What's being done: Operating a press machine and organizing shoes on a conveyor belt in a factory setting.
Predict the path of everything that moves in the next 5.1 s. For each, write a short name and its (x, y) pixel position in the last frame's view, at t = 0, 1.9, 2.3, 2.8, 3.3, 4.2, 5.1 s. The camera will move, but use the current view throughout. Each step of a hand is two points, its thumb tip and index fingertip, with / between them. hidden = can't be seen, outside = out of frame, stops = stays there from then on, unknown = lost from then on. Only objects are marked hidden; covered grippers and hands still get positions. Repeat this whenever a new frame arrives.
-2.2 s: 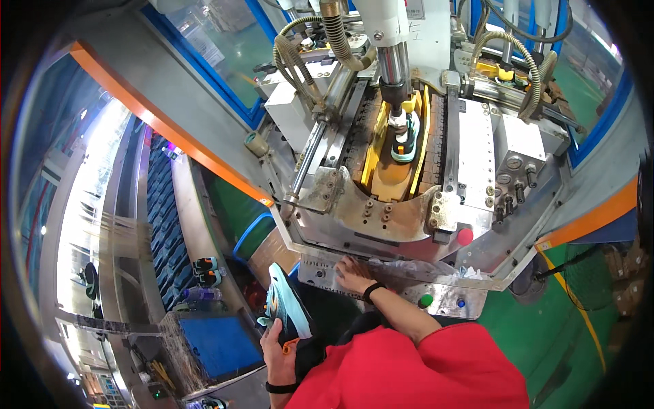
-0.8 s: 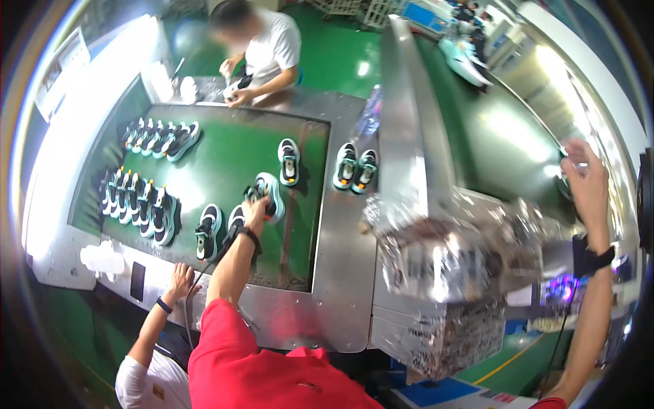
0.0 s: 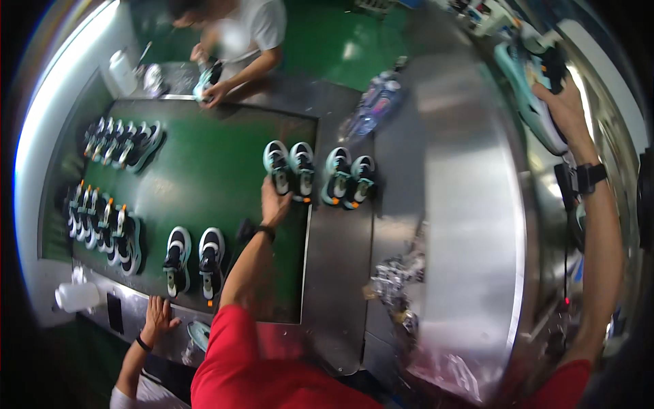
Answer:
mint and black sneaker: (277, 166) hidden hidden hidden hidden hidden (333, 152)
mint and black sneaker: (533, 90) outside outside outside outside outside hidden
mint and black sneaker: hidden outside outside outside outside outside (352, 368)
left hand: (289, 194)/(271, 173) outside outside outside outside outside (342, 350)/(328, 337)

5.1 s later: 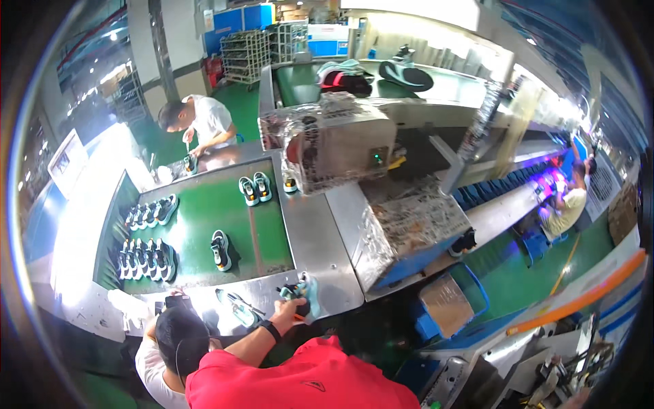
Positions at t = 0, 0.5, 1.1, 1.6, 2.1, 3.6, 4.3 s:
mint and black sneaker: (301, 299) (245, 238) (239, 230) (263, 202) hidden hidden hidden
mint and black sneaker: (343, 78) (343, 78) (346, 78) (426, 76) (515, 348) outside outside
mint and black sneaker: hidden hidden hidden hidden hidden (541, 397) (506, 384)
left hand: (303, 301)/(293, 301) (254, 249)/(247, 251) (249, 256)/(236, 250) (343, 231)/(355, 228) (506, 343)/(514, 343) (505, 387)/(505, 383) (479, 365)/(477, 363)

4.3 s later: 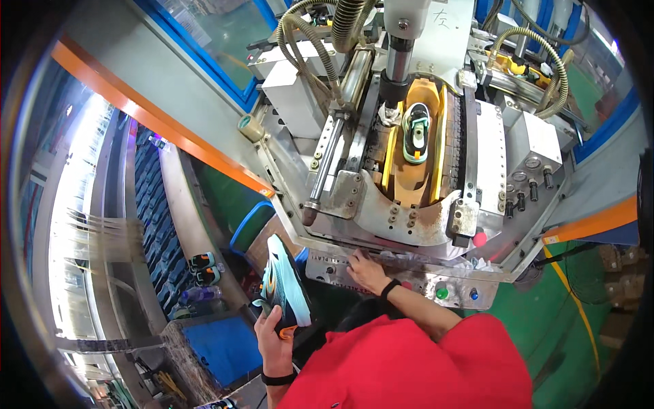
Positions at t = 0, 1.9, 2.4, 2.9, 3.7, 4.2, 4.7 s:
mint and black sneaker: (284, 286) outside outside outside outside hidden hidden
mint and black sneaker: outside outside outside outside outside outside (224, 344)
left hand: (275, 309)/(277, 302) (299, 406)/(301, 407) outside outside outside outside (228, 360)/(222, 333)

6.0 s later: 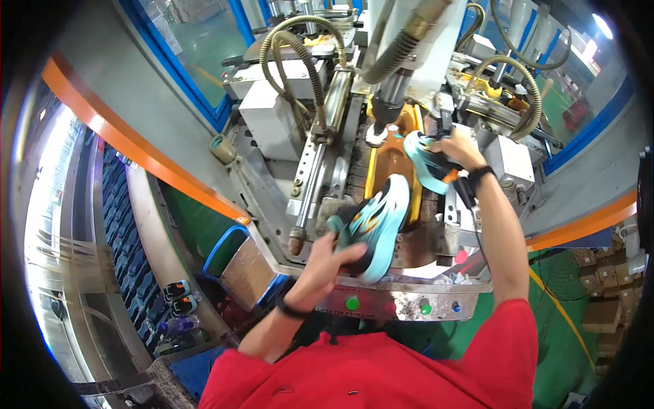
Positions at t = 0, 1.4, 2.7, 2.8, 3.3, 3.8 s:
mint and black sneaker: (373, 228) outside outside outside outside hidden
left hand: (362, 247)/(358, 230) outside outside outside outside (232, 405)/(230, 379)
right hand: (435, 150)/(446, 141) (281, 270)/(277, 266) unknown

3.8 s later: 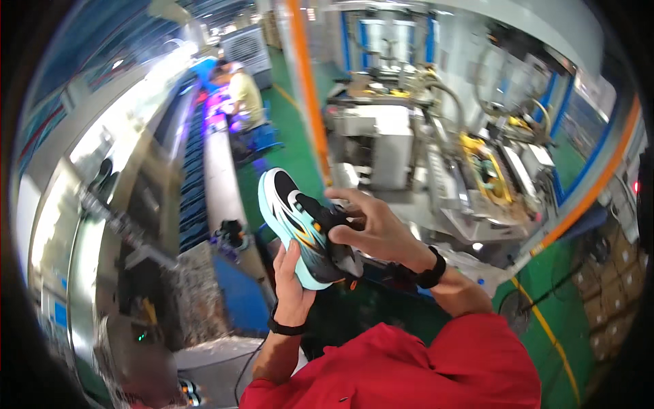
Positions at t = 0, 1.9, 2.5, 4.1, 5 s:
mint and black sneaker: (304, 230) (455, 154) (463, 165) hidden hidden
mint and black sneaker: hidden (322, 258) (324, 329) hidden hidden
mint and black sneaker: hidden hidden (80, 232) (71, 299) (468, 211)
left hand: (294, 242)/(303, 224) (324, 273)/(320, 271) (332, 341)/(331, 339) (254, 376)/(259, 370) (459, 227)/(446, 206)
right hand: (333, 234)/(330, 192) (444, 164)/(450, 155) (402, 249)/(400, 247) (87, 276)/(67, 256) (477, 238)/(477, 208)

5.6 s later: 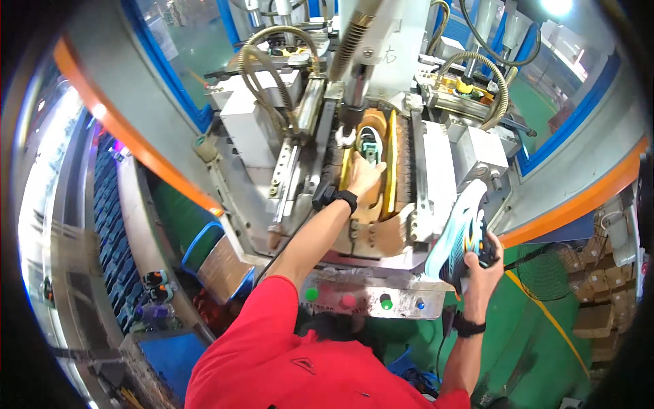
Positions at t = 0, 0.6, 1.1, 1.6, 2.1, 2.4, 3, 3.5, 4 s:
mint and black sneaker: (369, 146) (329, 197) (207, 307) (249, 382) outside outside outside stops
mint and black sneaker: (462, 237) (405, 152) (363, 158) (358, 156) hidden hidden hidden hidden hidden
mint and black sneaker: hidden hidden hidden hidden hidden hidden hidden (73, 360) (196, 336)
left hand: (383, 167)/(358, 153) (328, 214)/(332, 210) (221, 335)/(216, 321) (265, 379)/(266, 373) outside outside outside outside outside
right hand: (471, 253)/(487, 233) (409, 138)/(426, 133) (355, 146)/(364, 135) (302, 276)/(301, 273) (157, 308)/(151, 302) unknown

